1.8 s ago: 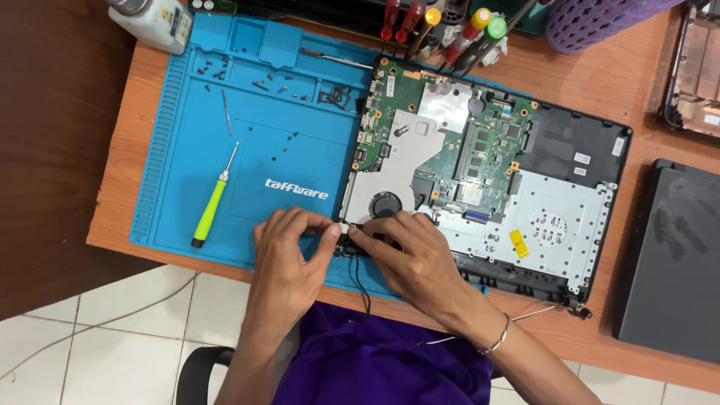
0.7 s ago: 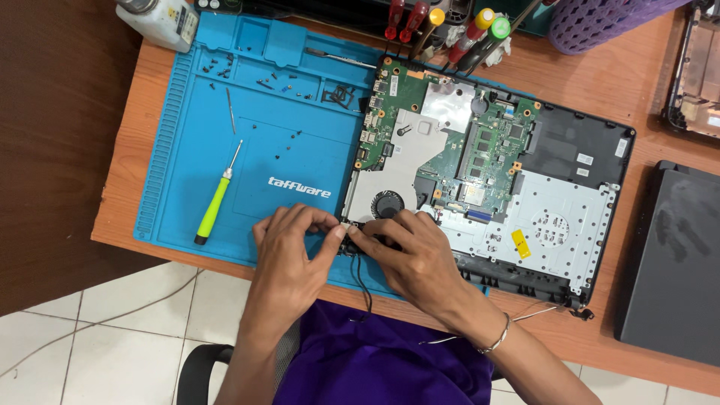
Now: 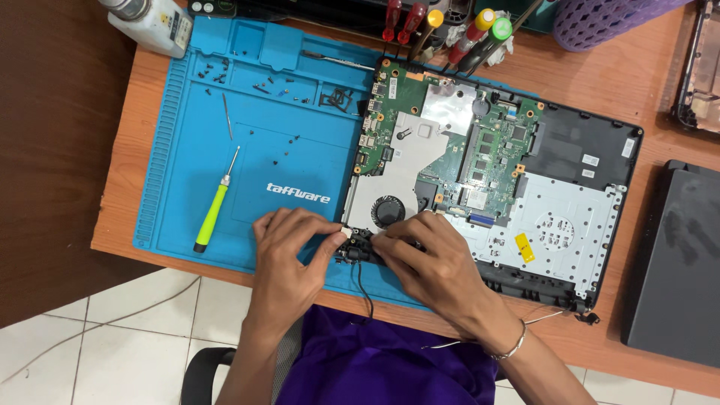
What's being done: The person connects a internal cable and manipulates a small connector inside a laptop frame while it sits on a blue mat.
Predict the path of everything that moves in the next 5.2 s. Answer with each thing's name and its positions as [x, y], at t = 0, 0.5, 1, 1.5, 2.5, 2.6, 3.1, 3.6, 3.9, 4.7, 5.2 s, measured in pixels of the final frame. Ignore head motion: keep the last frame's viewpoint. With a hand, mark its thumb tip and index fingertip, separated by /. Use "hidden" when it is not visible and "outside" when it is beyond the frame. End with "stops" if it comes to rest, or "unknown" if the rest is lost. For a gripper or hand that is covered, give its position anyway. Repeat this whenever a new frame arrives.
left hand: [343, 235]/[336, 231] [342, 236]/[336, 230] [341, 238]/[338, 227] [344, 239]/[337, 232] [327, 258]/[337, 234] [327, 261]/[336, 234] [333, 262]/[336, 233] [342, 235]/[336, 227] [345, 231]/[335, 230] [339, 237]/[343, 226] [337, 239]/[343, 221]
right hand: [381, 252]/[377, 239] [388, 259]/[373, 239] [393, 262]/[371, 236] [390, 260]/[371, 237] [385, 258]/[360, 230] [387, 258]/[358, 229] [382, 260]/[357, 232] [386, 258]/[352, 229] [385, 261]/[353, 232] [381, 253]/[377, 239] [376, 254]/[375, 239]

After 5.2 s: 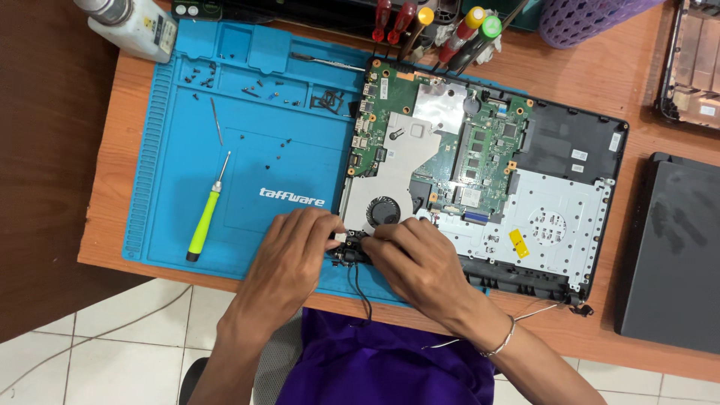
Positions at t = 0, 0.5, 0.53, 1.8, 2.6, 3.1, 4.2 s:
right hand: [370, 254]/[368, 239] [377, 259]/[353, 236] stops

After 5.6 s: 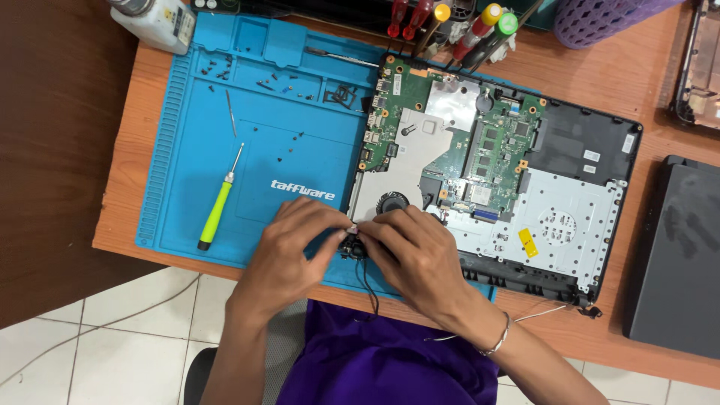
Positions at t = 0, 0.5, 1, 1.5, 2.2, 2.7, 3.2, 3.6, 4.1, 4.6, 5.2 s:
left hand: [344, 235]/[342, 224] [344, 236]/[343, 227] [341, 237]/[342, 231] [342, 237]/[336, 223] [341, 242]/[337, 234] [338, 237]/[343, 231] [336, 235]/[345, 230] [340, 235]/[346, 223] [339, 236]/[342, 221] [330, 244]/[347, 223] [332, 253]/[339, 237]
right hand: [366, 239]/[364, 226] [370, 245]/[360, 233] [375, 262]/[355, 236] [377, 256]/[359, 234] [371, 245]/[361, 229] [378, 252]/[357, 232] [390, 257]/[359, 230] stops

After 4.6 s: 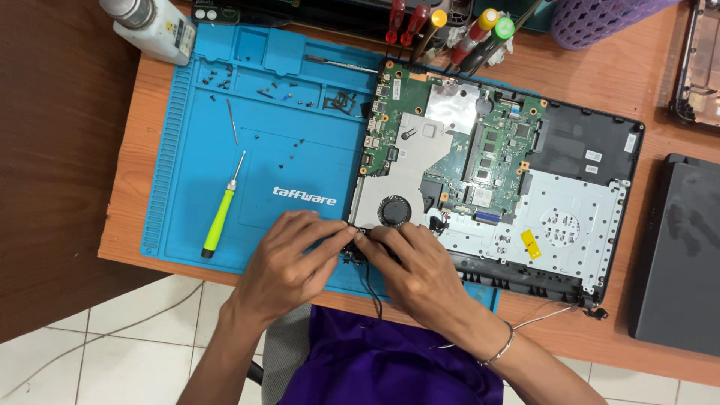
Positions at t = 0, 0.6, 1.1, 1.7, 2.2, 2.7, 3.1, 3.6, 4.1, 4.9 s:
left hand: [333, 250]/[350, 229] [335, 258]/[341, 243] [333, 258]/[349, 231] [324, 242]/[342, 225] [328, 242]/[342, 221] [339, 240]/[339, 221] [344, 238]/[344, 222] [336, 237]/[344, 222] [322, 241]/[341, 232] [350, 231]/[339, 237]
right hand: [391, 263]/[359, 231] [391, 259]/[372, 234] [395, 266]/[369, 233] [390, 261]/[363, 229] [389, 261]/[362, 230] [391, 262]/[360, 231] [389, 263]/[359, 233] [379, 256]/[360, 233] stops

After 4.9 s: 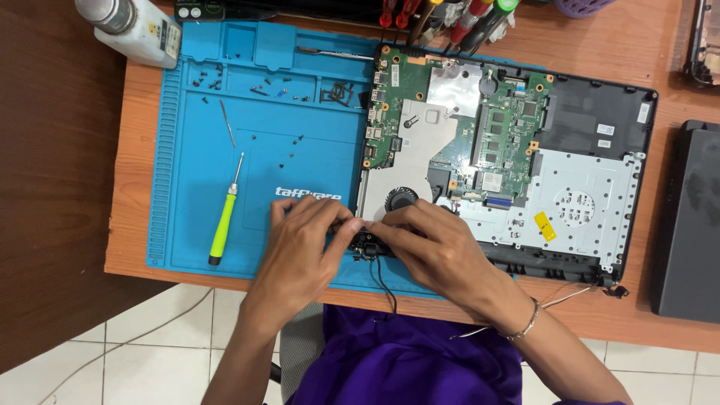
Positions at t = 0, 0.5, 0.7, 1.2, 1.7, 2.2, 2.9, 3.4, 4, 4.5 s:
black cable with silver power connector: [362, 225] [364, 226] [364, 228] [361, 231] [360, 228] [363, 229] [414, 242] [419, 240] [419, 233] [433, 254]
left hand: [359, 222]/[348, 229] [357, 219]/[350, 228] [357, 219]/[352, 229] [354, 240]/[355, 222] [353, 239]/[350, 218] [358, 240]/[358, 224] [421, 251]/[422, 235] [424, 247]/[425, 233] [416, 236]/[416, 219] [396, 269]/[405, 262]
right hand: [391, 243]/[371, 226] [384, 238]/[372, 221] [380, 237]/[374, 224] [380, 238]/[374, 225] [400, 250]/[380, 220] [461, 249]/[458, 227] [452, 251]/[450, 230] [451, 251]/[451, 229] [451, 253]/[453, 212] [453, 254]/[455, 217]

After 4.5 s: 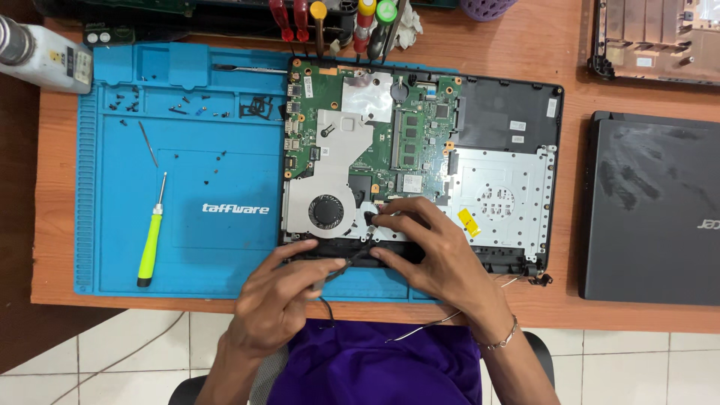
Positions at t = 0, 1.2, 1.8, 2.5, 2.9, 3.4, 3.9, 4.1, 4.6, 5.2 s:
black cable with silver power connector: [351, 259] [329, 212] [267, 240] [280, 238] [279, 238] [283, 237] [284, 239] [287, 239] [280, 241] [281, 241]
left hand: [314, 277]/[318, 269] [324, 215]/[324, 202] [267, 247]/[268, 227] [269, 247]/[267, 233] [272, 247]/[269, 233] [267, 254]/[271, 231] [270, 252]/[273, 231] [272, 254]/[275, 233] [272, 248]/[269, 230] [264, 250]/[268, 230]
right hand: [374, 256]/[372, 219] [380, 244]/[384, 233] [333, 259]/[323, 230] [325, 260]/[292, 236] [323, 254]/[293, 232] [323, 260]/[289, 234] stops

